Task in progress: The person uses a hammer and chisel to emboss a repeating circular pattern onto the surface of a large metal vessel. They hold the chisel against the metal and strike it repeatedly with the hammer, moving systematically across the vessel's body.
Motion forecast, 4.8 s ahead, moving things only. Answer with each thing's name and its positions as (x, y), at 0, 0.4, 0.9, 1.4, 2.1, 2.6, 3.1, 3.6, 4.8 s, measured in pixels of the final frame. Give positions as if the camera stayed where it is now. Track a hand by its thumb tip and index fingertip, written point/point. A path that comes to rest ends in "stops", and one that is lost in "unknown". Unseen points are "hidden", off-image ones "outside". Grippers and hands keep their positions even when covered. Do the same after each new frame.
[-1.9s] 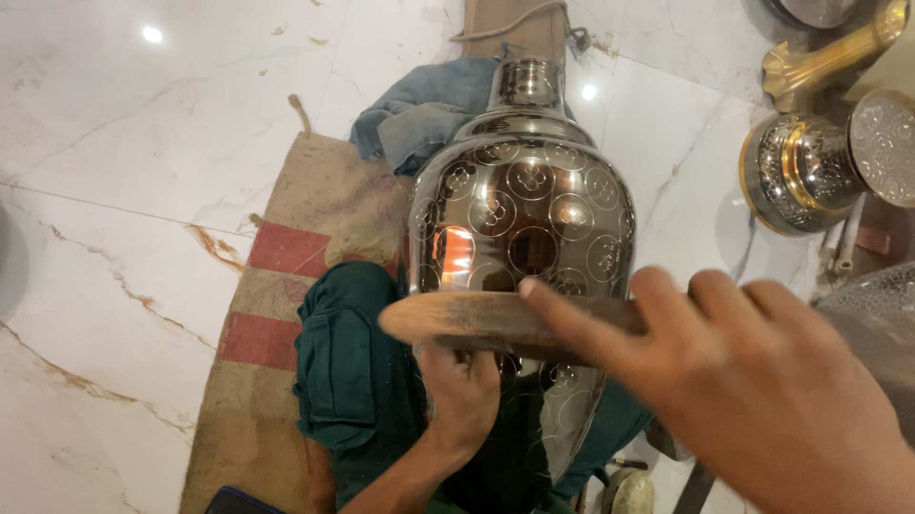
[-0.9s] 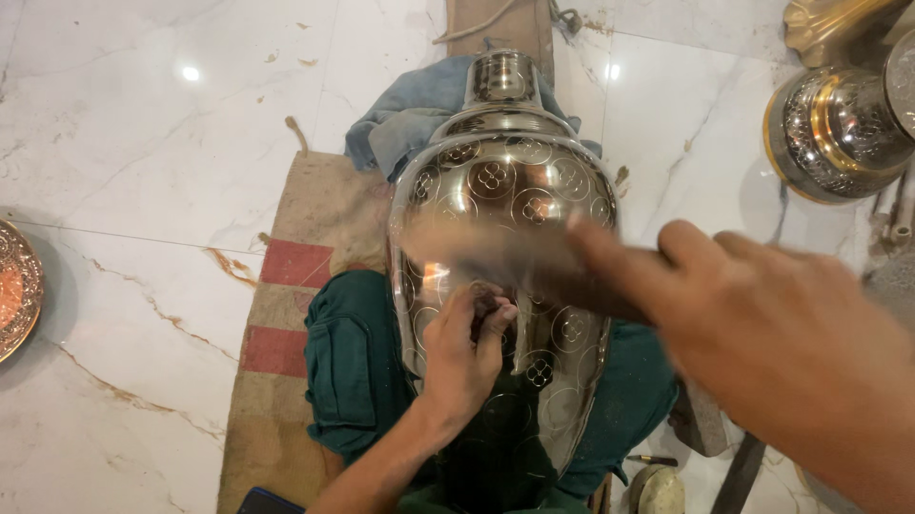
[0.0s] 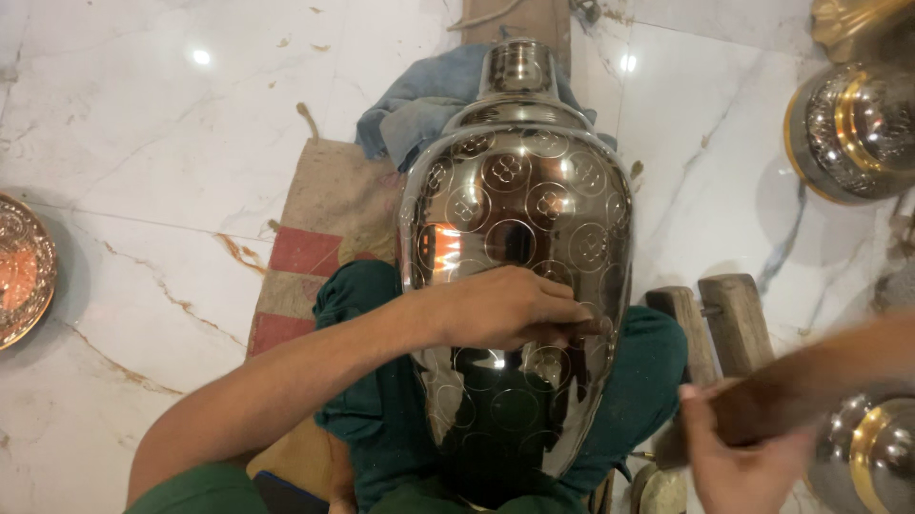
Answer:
flat wooden mallet stick: (793, 388) (772, 479) (712, 366) (784, 310) (588, 176) (725, 159) (718, 316) (764, 308) (538, 138)
small metal chisel: (572, 328) (577, 366) (534, 169) (576, 225) (484, 240) (547, 205) (593, 210) (599, 229) (480, 212)
left hand: (560, 347)/(593, 319) (555, 369)/(585, 366) (550, 205)/(553, 145) (561, 249)/(599, 220) (516, 228)/(494, 220) (550, 230)/(562, 195) (572, 239)/(619, 201) (571, 251)/(619, 233) (508, 214)/(493, 209)
right hand: (681, 399)/(747, 369) (673, 423)/(732, 415) (670, 408)/(734, 357) (728, 344)/(784, 295) (650, 182)/(546, 115) (741, 254)/(740, 150) (679, 367)/(731, 304) (734, 324)/(835, 275) (641, 172)/(539, 95)

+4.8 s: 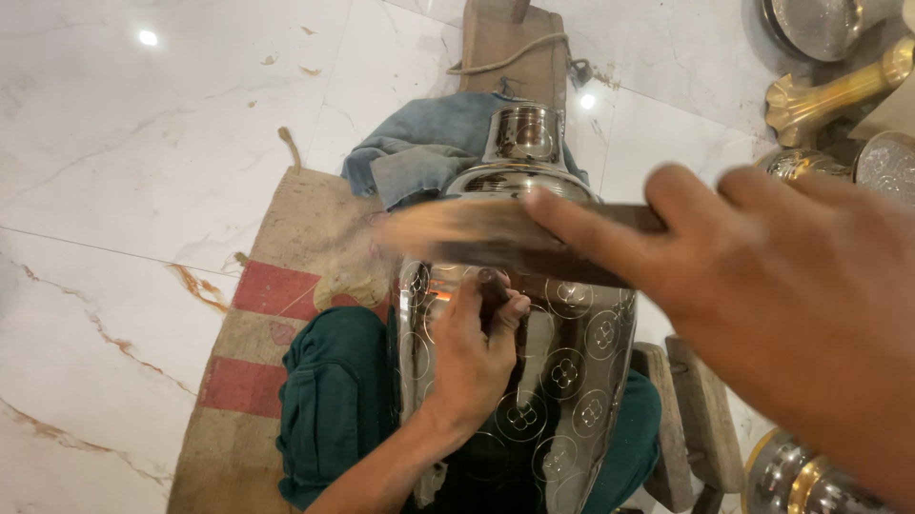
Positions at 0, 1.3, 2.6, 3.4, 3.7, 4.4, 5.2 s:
flat wooden mallet stick: (572, 243) (617, 271) (664, 354) (705, 327) (680, 220) (627, 274) (643, 261)
small metal chisel: (492, 293) (508, 300) (575, 297) (576, 306) (526, 291) (491, 305) (532, 296)
left hand: (521, 299)/(506, 291) (535, 296)/(528, 281) (570, 325)/(598, 275) (565, 332)/(594, 291) (543, 316)/(536, 275) (521, 314)/(504, 293) (542, 321)/(541, 290)
right hand: (673, 294)/(578, 203) (698, 316)/(645, 216) (682, 413)/(718, 344) (738, 395)/(769, 307) (725, 305)/(709, 214) (715, 310)/(631, 227) (695, 310)/(671, 232)

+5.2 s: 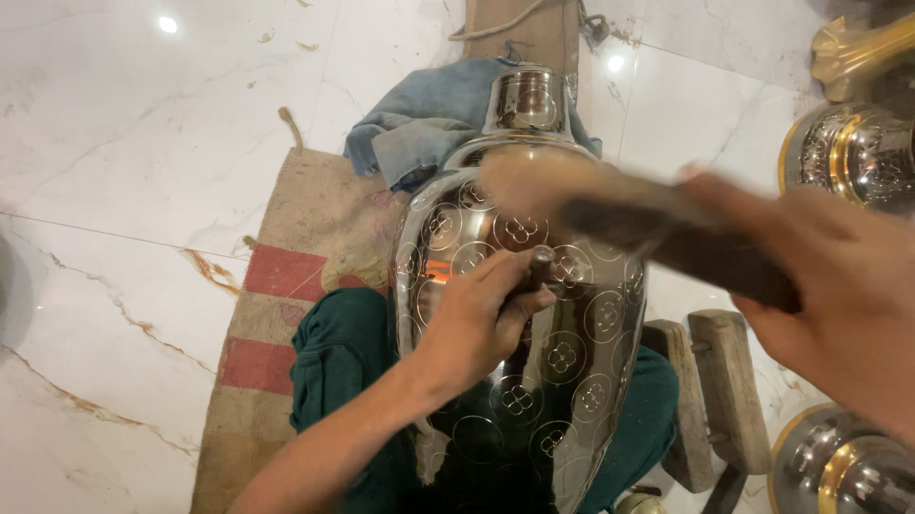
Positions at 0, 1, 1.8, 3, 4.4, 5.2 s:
flat wooden mallet stick: (658, 228) (752, 417) (722, 328) (494, 297) (691, 211) (769, 425)
small metal chisel: (533, 270) (615, 293) (585, 289) (469, 343) (543, 267) (602, 333)
left hand: (545, 297)/(543, 264) (592, 331)/(640, 303) (564, 315)/(603, 283) (494, 313)/(487, 298) (550, 295)/(549, 265) (579, 350)/(612, 329)
right hand: (716, 282)/(689, 194) (679, 422)/(751, 400) (732, 377)/(785, 314) (610, 324)/(506, 262) (734, 291)/(709, 199) (694, 383)/(751, 355)

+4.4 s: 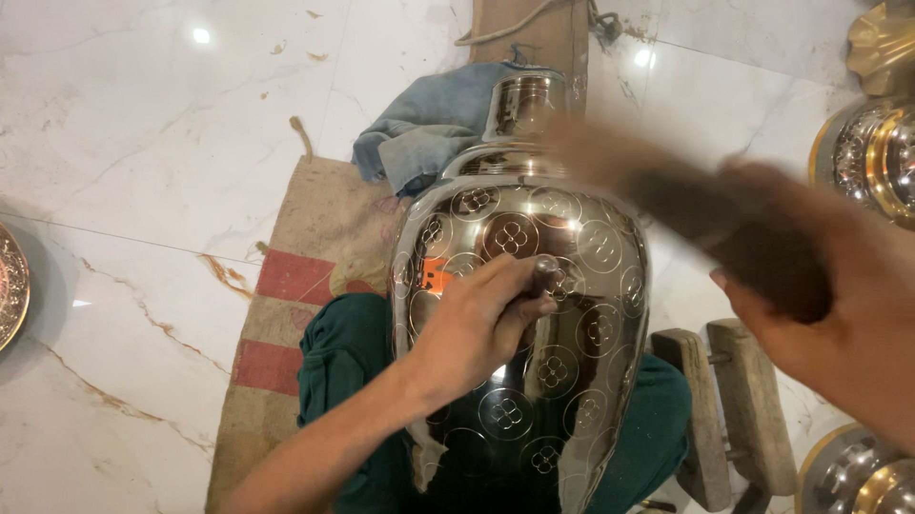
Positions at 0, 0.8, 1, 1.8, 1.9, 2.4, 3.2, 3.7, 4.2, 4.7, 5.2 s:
flat wooden mallet stick: (701, 217) (792, 446) (784, 472) (647, 399) (641, 393) outside (732, 485) outside (666, 510) (679, 506) (675, 510)
small metal chisel: (539, 277) (601, 346) (598, 357) (279, 369) (280, 353) (541, 459) (546, 450) (464, 480) (543, 459) (590, 460) (591, 483)
left hand: (546, 306)/(545, 275) (577, 363)/(613, 342) (566, 366)/(609, 352) (304, 349)/(300, 344) (315, 337)/(303, 325) (537, 485)/(568, 449) (536, 474)/(560, 443) (488, 454)/(490, 446) (532, 480)/(552, 459) (562, 474)/(615, 457) (562, 492)/(620, 479)
right hand: (748, 302)/(720, 204) (709, 398)/(772, 369) (709, 403)/(779, 383) (614, 433)/(665, 410) (616, 436)/(664, 406) (631, 504)/(688, 482) outside/(737, 492) outside outside outside/(694, 497) outside

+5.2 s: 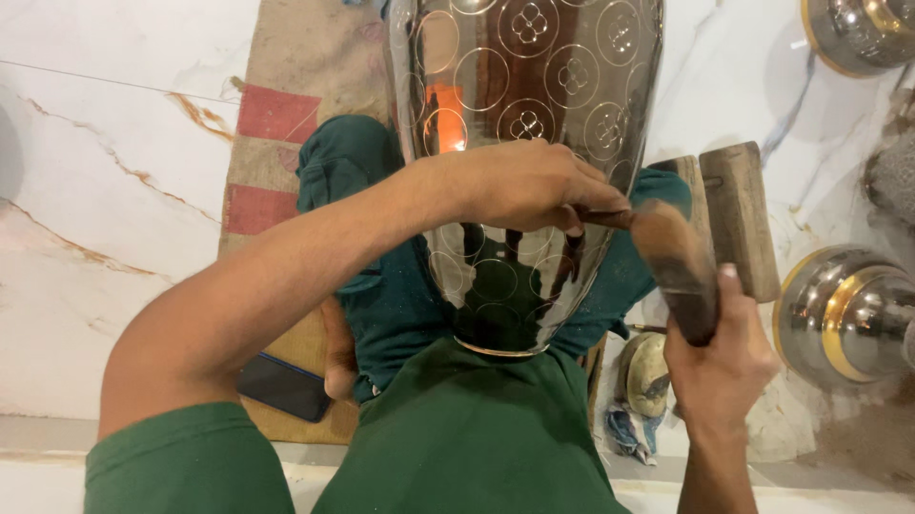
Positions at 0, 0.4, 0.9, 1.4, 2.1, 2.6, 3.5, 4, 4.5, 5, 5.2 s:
flat wooden mallet stick: (679, 276) (705, 219) (638, 171) (615, 182) (544, 161) (680, 157) (667, 244) (760, 264) (665, 211) (483, 221) (605, 167)
small metal chisel: (606, 217) (587, 186) (505, 192) (488, 211) (484, 215) (541, 175) (580, 194) (591, 211) (552, 196) (506, 215) (489, 223)
left hand: (578, 234)/(636, 205) (571, 214)/(607, 170) (532, 200)/(513, 171) (522, 206)/(501, 199) (514, 199)/(492, 185) (550, 199)/(554, 163) (566, 223)/(602, 164) (564, 233)/(611, 193) (547, 223)/(556, 186) (513, 239)/(511, 230) (522, 223)/(500, 204)
right hand: (675, 310)/(767, 285) (712, 271)/(796, 212) (748, 216)/(670, 119) (735, 227)/(647, 142) (718, 217)/(609, 134) (736, 222)/(747, 127) (661, 306)/(710, 248) (697, 290)/(790, 241) (729, 268)/(751, 177) (655, 243)/(571, 171) (708, 206)/(637, 124)

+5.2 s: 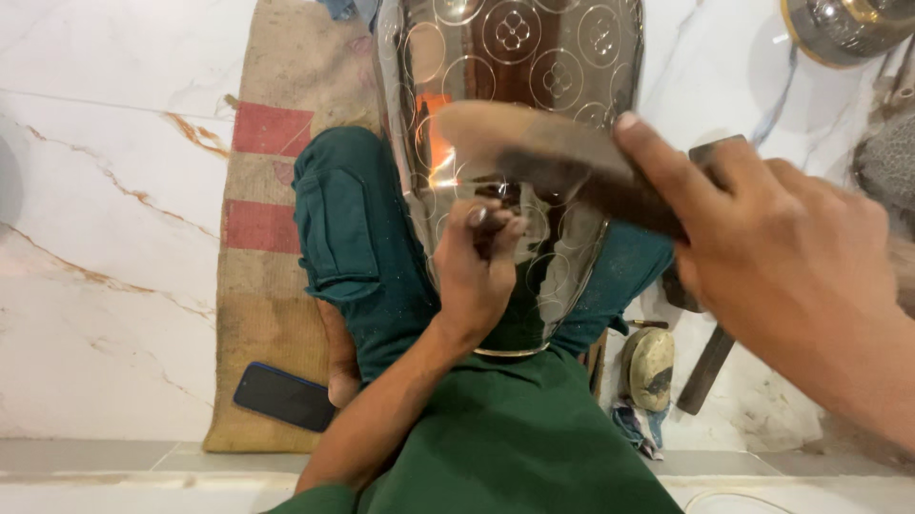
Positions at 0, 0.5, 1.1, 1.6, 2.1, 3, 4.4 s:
flat wooden mallet stick: (593, 168) (592, 201) (669, 184) (667, 282) (698, 351) (762, 301) (568, 202)
small metal chisel: (485, 227) (485, 237) (549, 201) (597, 252) (590, 284) (598, 217) (480, 238)
left hand: (517, 225)/(494, 208) (513, 220)/(494, 206) (550, 227)/(559, 185) (571, 268)/(616, 253) (563, 277)/(590, 283) (566, 234)/(621, 207) (503, 227)/(484, 213)
right hand: (695, 201)/(621, 126) (690, 230)/(601, 159) (704, 236)/(730, 158) (656, 311)/(729, 289) (654, 312)/(692, 310) (682, 289)/(804, 265) (642, 240)/(529, 170)

